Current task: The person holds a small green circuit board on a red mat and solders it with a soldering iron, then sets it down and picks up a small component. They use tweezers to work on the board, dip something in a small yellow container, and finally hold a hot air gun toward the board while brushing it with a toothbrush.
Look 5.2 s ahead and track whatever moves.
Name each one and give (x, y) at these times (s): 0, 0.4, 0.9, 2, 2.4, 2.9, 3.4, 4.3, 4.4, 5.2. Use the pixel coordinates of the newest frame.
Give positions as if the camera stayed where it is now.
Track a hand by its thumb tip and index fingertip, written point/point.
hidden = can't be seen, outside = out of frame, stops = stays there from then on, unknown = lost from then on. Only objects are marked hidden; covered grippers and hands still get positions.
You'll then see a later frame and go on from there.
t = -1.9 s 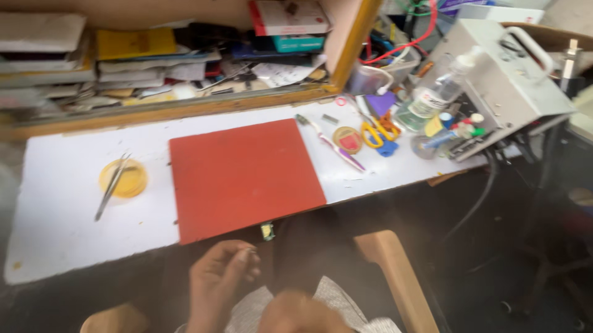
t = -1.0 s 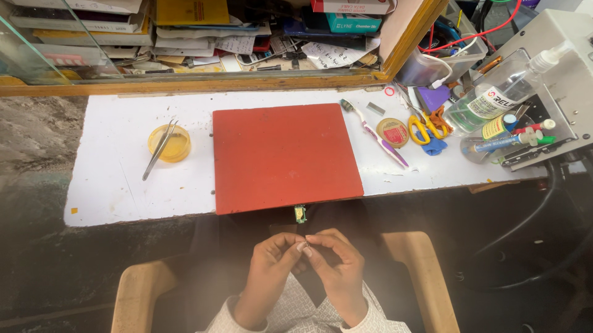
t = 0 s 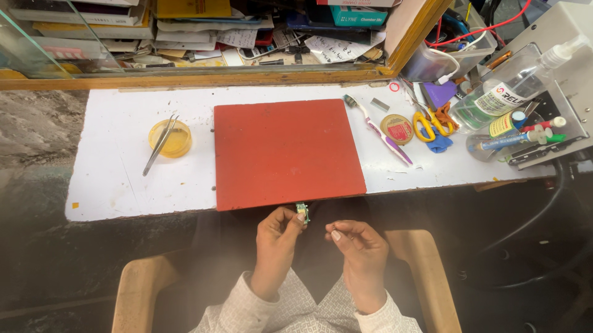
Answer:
curved metal tweezers: (160, 146) (160, 146) (160, 146) (160, 146) (160, 146) (160, 146) (171, 140) (385, 236) (398, 226) (366, 237)
small round yellow container: (170, 139) (170, 139) (170, 139) (170, 139) (170, 139) (170, 139) (170, 139) (170, 139) (170, 139) (269, 192)
left hand: (301, 214)/(303, 223) (301, 221)/(304, 229) (299, 221)/(300, 221) (292, 218)/(295, 218) (279, 223)/(283, 223) (185, 189)/(166, 183) (169, 164)/(179, 163) (236, 192)/(199, 173) (205, 160)/(133, 133) (283, 213)/(251, 167)
right hand: (337, 234)/(338, 227) (334, 227)/(333, 217) (321, 216)/(320, 210) (322, 178)/(322, 171) (313, 162)/(314, 159) (400, 175)/(401, 166) (401, 214)/(400, 200) (377, 241)/(381, 222) (393, 230)/(396, 212) (353, 237)/(361, 221)

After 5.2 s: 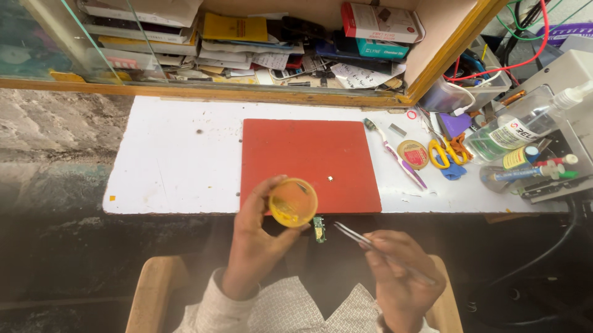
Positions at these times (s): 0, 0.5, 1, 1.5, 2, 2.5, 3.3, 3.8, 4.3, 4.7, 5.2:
curved metal tweezers: (384, 253) (347, 242) (343, 243) (334, 249) (338, 246) (378, 234) (368, 251) (359, 247) (357, 245) (360, 246) (360, 233)
small round yellow container: (293, 203) (312, 225) (311, 225) (312, 228) (312, 227) (235, 182) (198, 166) stops
left hand: (304, 224)/(279, 177) (320, 242)/(303, 197) (317, 243)/(303, 199) (318, 244)/(303, 201) (317, 243)/(303, 201) (253, 198)/(219, 165) (311, 244)/(303, 226) (321, 247)/(315, 225) stops
right hand: (371, 252)/(380, 237) (334, 232)/(337, 225) (331, 235)/(333, 226) (324, 243)/(328, 235) (326, 240)/(327, 232) (371, 241)/(377, 225) (361, 257)/(364, 244) (351, 250)/(353, 239) (348, 248)/(350, 237) (353, 248)/(354, 239) (357, 229)/(353, 228)

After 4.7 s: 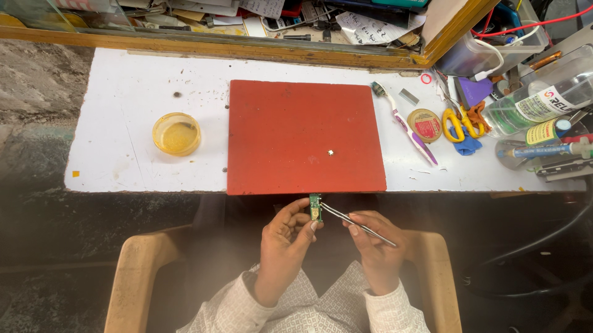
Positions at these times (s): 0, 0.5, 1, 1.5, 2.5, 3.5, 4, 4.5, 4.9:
curved metal tweezers: (359, 225) (359, 211) (354, 205) (355, 205) (357, 219) stops
right hand: (351, 226)/(352, 217) (357, 207)/(352, 205) (356, 202)/(350, 201) (359, 201)/(353, 199) (348, 223)/(350, 215) (350, 221)/(350, 212) stops

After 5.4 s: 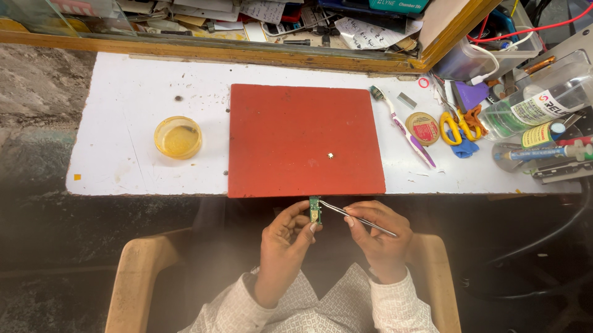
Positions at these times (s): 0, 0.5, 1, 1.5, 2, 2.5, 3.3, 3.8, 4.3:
right hand: (348, 218)/(350, 208) (348, 221)/(349, 212) (350, 223)/(351, 214) (347, 227)/(348, 218) (350, 226)/(350, 218) (349, 226)/(350, 217) (361, 211)/(355, 208) stops

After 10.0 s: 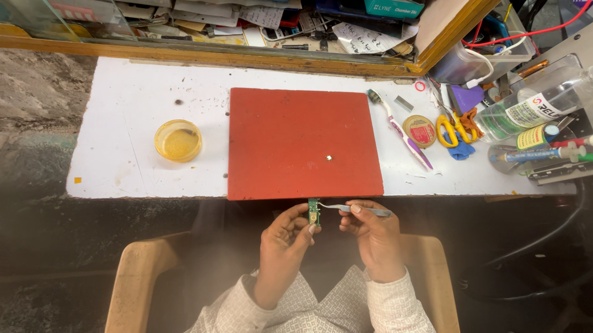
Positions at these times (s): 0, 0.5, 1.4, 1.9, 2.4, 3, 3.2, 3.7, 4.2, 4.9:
curved metal tweezers: (355, 209) (355, 209) (357, 212) (451, 220) (344, 240) (368, 236) (480, 229) outside outside hidden
left hand: (313, 227)/(309, 206) (313, 227)/(309, 206) (312, 227)/(308, 206) (298, 228)/(294, 208) (285, 212)/(281, 195) (283, 220)/(280, 207) (269, 222)/(265, 210) (248, 211)/(245, 201) (248, 222)/(247, 210) (232, 214)/(231, 206)
right hand: (357, 208)/(353, 206) (358, 207)/(353, 204) (360, 209)/(355, 207) (461, 221)/(445, 217) (341, 219)/(327, 230) (371, 213)/(354, 219) (499, 212)/(471, 204) outside outside outside

